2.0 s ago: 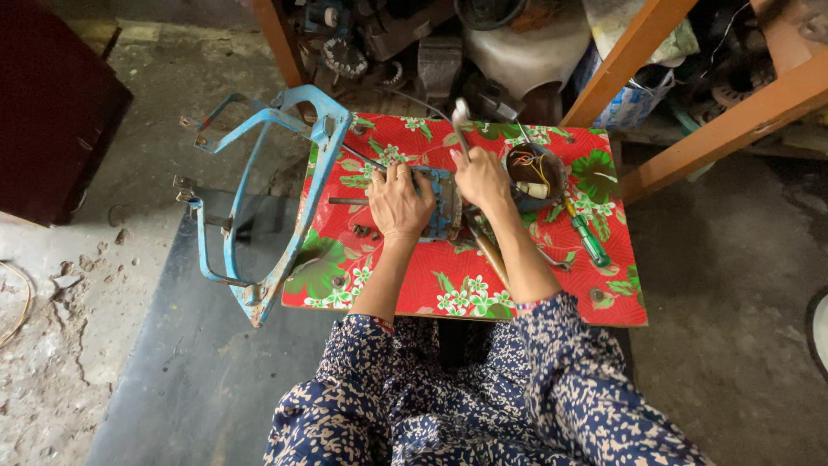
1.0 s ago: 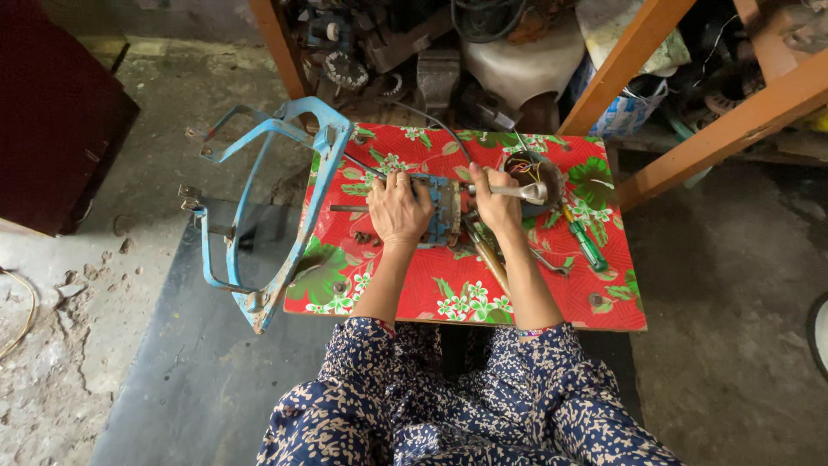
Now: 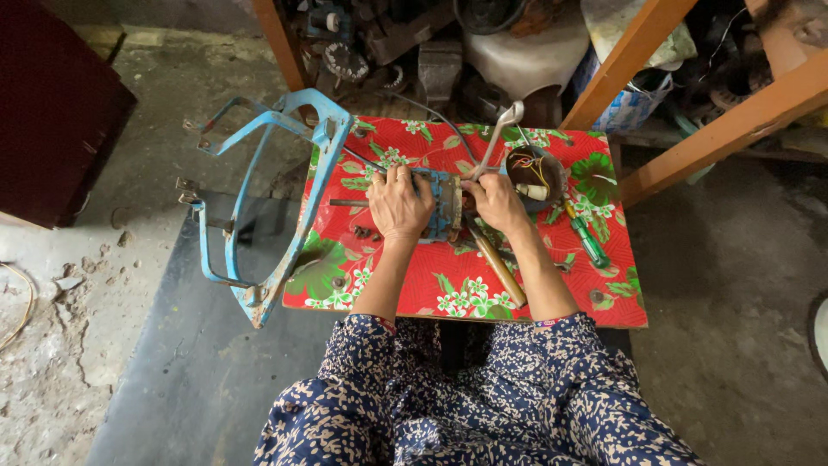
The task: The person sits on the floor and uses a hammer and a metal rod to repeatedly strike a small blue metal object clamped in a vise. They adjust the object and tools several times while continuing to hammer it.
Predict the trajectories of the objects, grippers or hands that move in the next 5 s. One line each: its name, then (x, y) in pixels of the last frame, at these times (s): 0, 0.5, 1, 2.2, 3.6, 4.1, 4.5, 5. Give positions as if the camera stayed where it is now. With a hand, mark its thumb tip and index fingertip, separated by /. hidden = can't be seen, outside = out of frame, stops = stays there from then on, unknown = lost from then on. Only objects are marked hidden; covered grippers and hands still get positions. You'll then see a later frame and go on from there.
L-shaped metal socket wrench: (494, 140) (490, 133) (479, 131) (482, 114) (507, 213) (537, 240) stops
left hand: (417, 175)/(407, 176) (431, 160)/(411, 156) (427, 162)/(408, 164) stops
right hand: (466, 181)/(465, 180) (466, 175)/(471, 178) (464, 173)/(466, 189) (464, 166)/(469, 171) (512, 213)/(519, 212) (466, 174)/(468, 171) (466, 171)/(460, 160) (474, 182)/(471, 192)

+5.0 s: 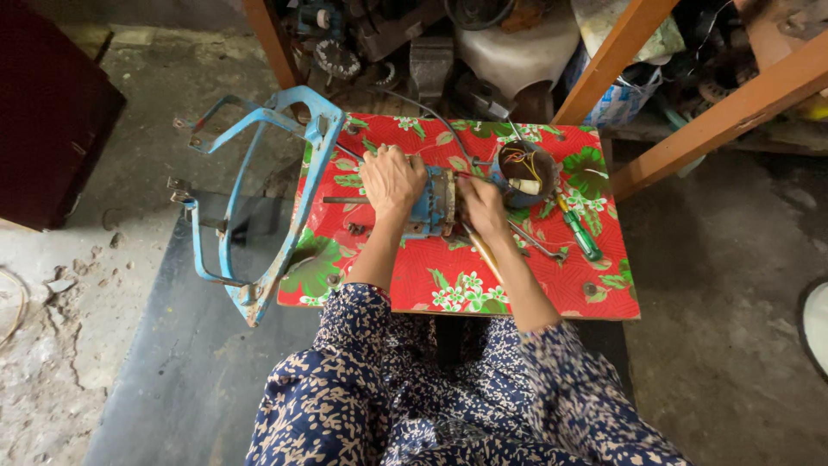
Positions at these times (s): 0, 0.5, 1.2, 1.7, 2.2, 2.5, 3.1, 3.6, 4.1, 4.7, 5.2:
left hand: (414, 157)/(397, 163) (427, 158)/(401, 159) (451, 199)/(409, 157) (383, 151)/(367, 164) (378, 181)/(376, 185) (381, 183)/(371, 193) (382, 171)/(379, 172) (403, 185)/(358, 165) (416, 159)/(404, 171) stops
right hand: (465, 178)/(461, 188) (486, 221)/(492, 221) (479, 215)/(487, 219) (442, 165)/(443, 173) (431, 184)/(441, 175) (434, 195)/(445, 182) (441, 193)/(452, 161) (432, 243)/(462, 182) (494, 219)/(485, 205) (492, 215)/(460, 232) (464, 188)/(462, 186)

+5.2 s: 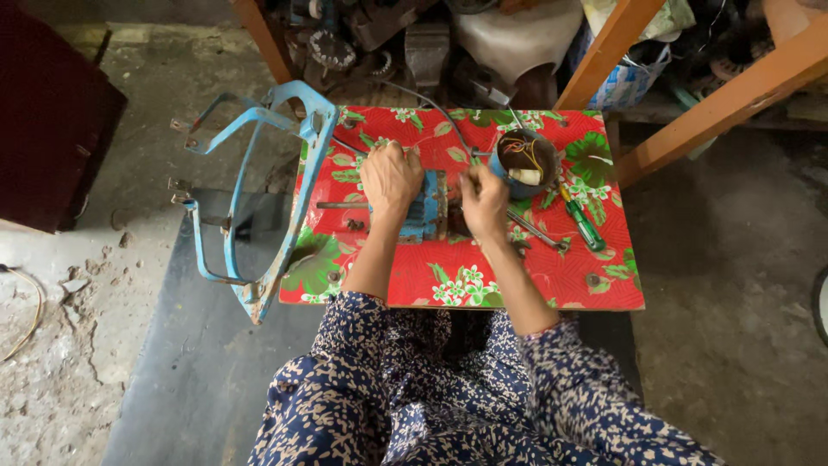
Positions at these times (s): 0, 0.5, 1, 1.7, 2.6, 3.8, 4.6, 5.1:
right hand: (463, 178)/(461, 177) (460, 185)/(461, 180) (454, 179)/(456, 195) (453, 191)/(456, 187) (451, 181)/(451, 188) (451, 193)/(449, 189) (456, 182)/(450, 189) (452, 185)/(451, 187)

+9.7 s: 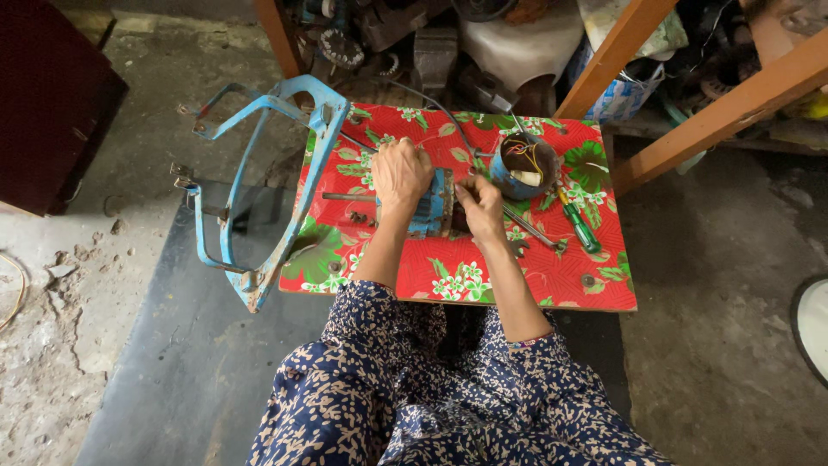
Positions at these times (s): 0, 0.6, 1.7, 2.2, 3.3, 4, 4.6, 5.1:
left hand: (419, 150)/(411, 155) (418, 150)/(410, 155) (418, 150)/(409, 156) (418, 150)/(410, 154) (419, 150)/(410, 155) (420, 150)/(409, 156) (422, 147)/(408, 154) (415, 180)/(365, 171)
right hand: (457, 186)/(456, 187) (456, 189)/(456, 185) (464, 180)/(461, 187) (463, 185)/(462, 184) (457, 189)/(454, 183) (523, 175)/(521, 174) (541, 215)/(542, 211) (491, 239)/(501, 231)

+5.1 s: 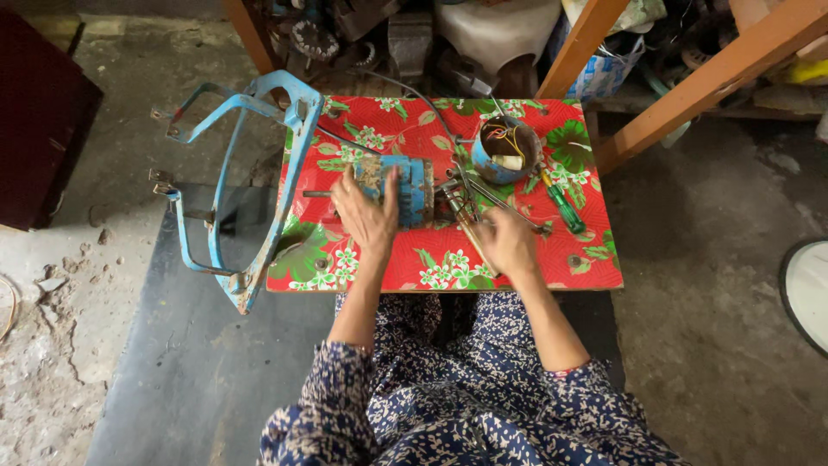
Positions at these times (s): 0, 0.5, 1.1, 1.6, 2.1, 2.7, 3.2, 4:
wooden-handled hammer: (474, 232) (483, 221) (519, 211) (471, 231) (467, 228) (469, 228) (441, 212) (400, 151)
left hand: (395, 171)/(344, 165) (434, 209)/(343, 172) (433, 204)/(348, 176) (434, 204)/(349, 177) (435, 203)/(348, 175) (423, 201)/(342, 179) (399, 195)/(344, 178) (423, 226)/(351, 205)
right hand: (477, 226)/(486, 217) (477, 218)/(477, 220) (508, 223)/(519, 193) (470, 229)/(466, 209) (466, 229)/(461, 211) (466, 228)/(463, 208) (443, 238)/(451, 202) (435, 161)/(414, 140)

